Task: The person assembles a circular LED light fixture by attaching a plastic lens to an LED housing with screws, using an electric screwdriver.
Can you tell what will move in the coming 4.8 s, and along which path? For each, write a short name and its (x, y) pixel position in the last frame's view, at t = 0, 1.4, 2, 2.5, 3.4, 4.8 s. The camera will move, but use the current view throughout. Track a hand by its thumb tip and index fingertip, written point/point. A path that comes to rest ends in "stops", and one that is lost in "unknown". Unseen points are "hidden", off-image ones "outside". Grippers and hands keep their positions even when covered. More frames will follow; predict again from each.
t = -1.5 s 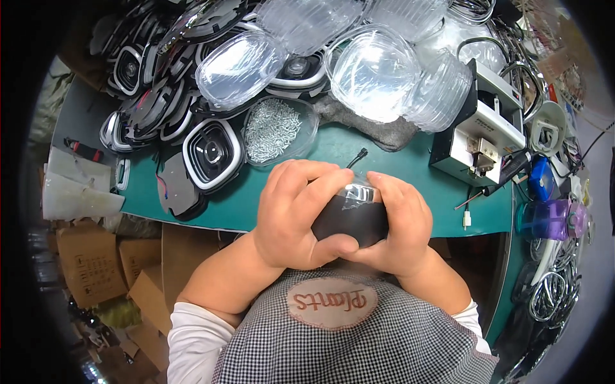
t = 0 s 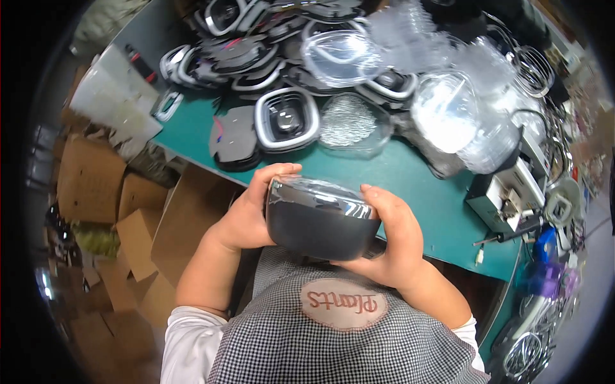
assembled black lamp with chrome rim: (322, 219) hidden (237, 212) (237, 212) hidden hidden
LED module with white ring and wires: (234, 137) (234, 137) (240, 132) (134, 117) (411, 172) (391, 159)
left hand: (302, 242)/(292, 166) (238, 178)/(231, 165) (254, 157)/(232, 121) (104, 150)/(120, 115) (307, 127)/(381, 133) (363, 131)/(397, 140)
right hand: (335, 255)/(367, 192) (357, 225)/(362, 191) (367, 221)/(371, 196) (368, 220)/(371, 197) (423, 231)/(439, 169) (406, 260)/(402, 243)

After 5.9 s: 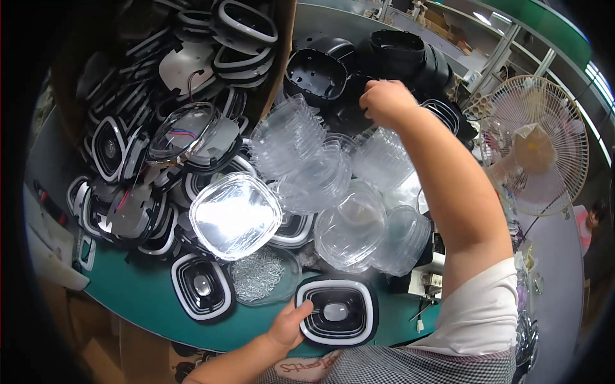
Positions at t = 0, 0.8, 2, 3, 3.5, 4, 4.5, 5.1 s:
LED module with white ring and wires: (335, 311) (293, 307) (197, 352) (198, 360) (218, 355) (187, 368) (163, 357) (295, 369)
black plastic housing shell: (357, 100) (393, 279) (339, 317) (323, 320) (318, 311) (326, 315) (335, 320) (358, 323)
left hand: (310, 302)/(319, 287) (251, 296)/(282, 283) (189, 347)/(223, 322) (208, 346)/(243, 326) (214, 351)/(247, 328) (187, 372)/(213, 342) (163, 371)/(179, 341) (243, 376)/(251, 331)
right hand: (375, 114)/(367, 111) (434, 308)/(432, 302) (346, 351)/(366, 340) (362, 316)/(370, 294) (354, 317)/(362, 287) (359, 327)/(376, 291) (368, 336)/(388, 299) (371, 349)/(393, 308)

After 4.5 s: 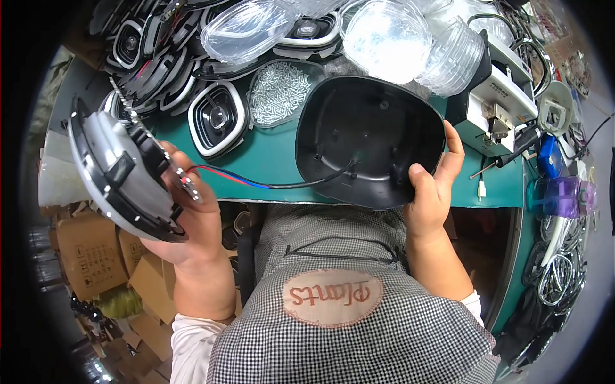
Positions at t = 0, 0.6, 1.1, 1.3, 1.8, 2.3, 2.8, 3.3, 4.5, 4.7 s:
LED module with white ring and wires: (130, 168) (294, 187) (334, 185) (343, 202) (339, 196) (340, 182) (332, 175) (333, 173) (356, 170) (352, 166)
black plastic housing shell: (370, 142) (396, 130) (361, 114) (357, 129) (354, 125) (356, 115) (352, 117) (347, 122) (353, 139) (350, 134)
left hand: (131, 194)/(151, 141) (206, 178)/(242, 126) (297, 181)/(268, 160) (305, 194)/(275, 180) (312, 182)/(275, 169) (315, 161)/(267, 156) (305, 144)/(278, 144) (305, 135)/(263, 110) (328, 170)/(300, 107) (323, 164)/(301, 104)
right hand: (414, 171)/(441, 120) (414, 173)/(446, 120) (420, 222)/(442, 149) (441, 238)/(443, 155) (372, 244)/(435, 143) (387, 265)/(434, 139) (413, 227)/(423, 126) (359, 230)/(404, 125) (385, 175)/(415, 111) (379, 185)/(415, 107)

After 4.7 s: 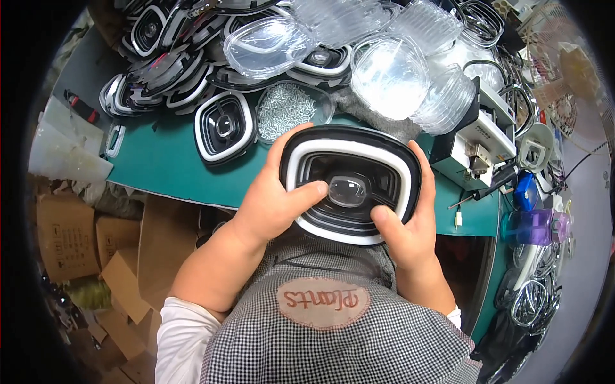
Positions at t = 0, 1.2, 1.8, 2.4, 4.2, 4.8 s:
LED module with white ring and wires: (349, 189) (346, 182) (347, 197) (344, 187) (350, 177) (353, 181)
clear plastic lens: (389, 76) (389, 76) (378, 74) (445, 126) (365, 179) (360, 181)
left hand: (324, 185)/(309, 129) (330, 180)/(318, 132) (330, 197)/(321, 142) (324, 185)/(315, 134) (306, 167)/(313, 137) (338, 183)/(317, 138)
right hand: (372, 207)/(408, 144) (427, 191)/(431, 170) (371, 61)/(386, 67) (485, 155)/(485, 140) (413, 180)/(404, 169) (392, 192)/(403, 181)

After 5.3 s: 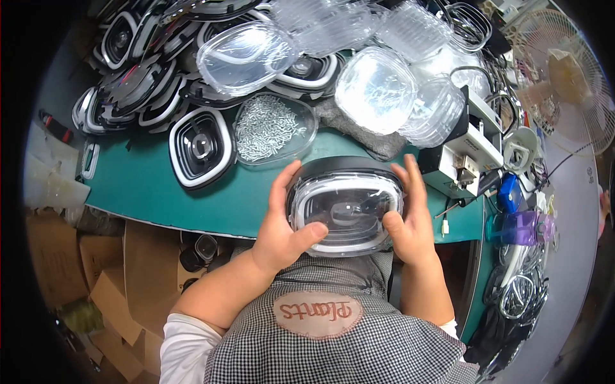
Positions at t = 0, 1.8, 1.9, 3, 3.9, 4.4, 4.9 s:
LED module with white ring and wires: (346, 213) (348, 234) (348, 233) (354, 230) (351, 218) (352, 200) (348, 197)
black plastic housing shell: (346, 175) (349, 189) (350, 188) (350, 186) (353, 187) (352, 192) (348, 195)
clear plastic lens: (346, 214) (348, 235) (348, 234) (354, 229) (352, 217) (352, 198) (348, 195)
left hand: (323, 229)/(296, 166) (332, 259)/(300, 171) (332, 262)/(300, 170) (345, 235)/(317, 170) (334, 232)/(307, 161) (339, 203)/(312, 155) (329, 183)/(302, 157)
right hand: (378, 221)/(408, 160) (371, 262)/(398, 185) (370, 262)/(396, 185) (391, 244)/(399, 183) (384, 226)/(391, 170) (392, 205)/(386, 160) (391, 203)/(383, 160)

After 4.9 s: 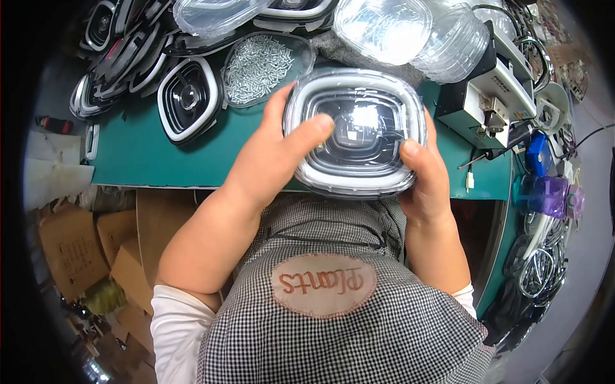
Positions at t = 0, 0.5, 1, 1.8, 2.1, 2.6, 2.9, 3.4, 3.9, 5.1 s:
LED module with white ring and wires: (355, 134) (353, 140) (355, 140) (345, 149) (349, 151) (351, 147) (349, 142) (353, 148) (353, 158) (378, 155)
black plastic housing shell: (355, 132) (356, 142) (358, 141) (350, 147) (351, 148) (354, 145) (353, 140) (357, 141) (358, 139) (381, 133)
clear plastic lens: (355, 132) (357, 138) (358, 136) (326, 137) (324, 143) (285, 156) (322, 142) (344, 148) (353, 159) (380, 154)
left hand: (326, 116)/(301, 93) (338, 194)/(379, 97) (338, 195)/(374, 99) (321, 201)/(312, 87) (338, 184)/(347, 73) (294, 167)/(254, 107) (253, 111)/(259, 123) (292, 125)/(284, 135) (315, 165)/(272, 152) (344, 177)/(319, 82)
right hand: (406, 141)/(398, 94) (422, 126)/(393, 104) (418, 122)/(385, 102) (385, 151)/(389, 111) (385, 152)/(388, 111) (395, 153)/(395, 113) (417, 153)/(402, 115) (421, 182)/(398, 114) (382, 189)/(402, 116) (415, 210)/(450, 114)

